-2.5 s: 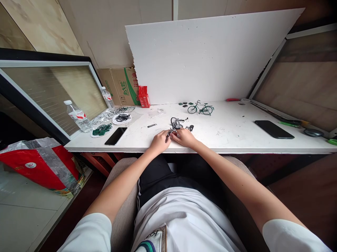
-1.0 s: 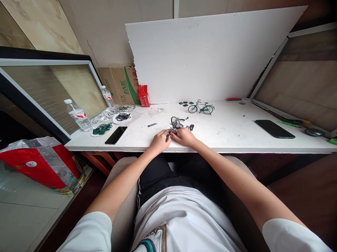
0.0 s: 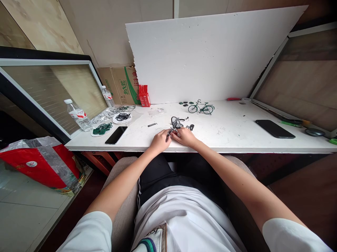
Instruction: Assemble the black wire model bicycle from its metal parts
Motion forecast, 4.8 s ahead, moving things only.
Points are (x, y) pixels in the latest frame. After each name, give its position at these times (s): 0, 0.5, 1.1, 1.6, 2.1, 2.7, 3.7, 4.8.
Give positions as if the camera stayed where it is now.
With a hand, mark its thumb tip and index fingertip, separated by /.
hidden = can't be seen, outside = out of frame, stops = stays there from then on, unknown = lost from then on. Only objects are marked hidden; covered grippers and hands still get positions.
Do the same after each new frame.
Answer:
black wire model bicycle frame with wheel: (172, 128) (172, 128) (171, 127) (171, 128) (172, 128) (172, 128) (169, 126) (163, 125)
right hand: (172, 134)/(177, 138) (171, 134)/(177, 138) (171, 134)/(177, 137) (171, 134)/(176, 137) (171, 134)/(176, 137) (171, 133)/(176, 137) (172, 131)/(173, 134) (173, 130)/(171, 131)

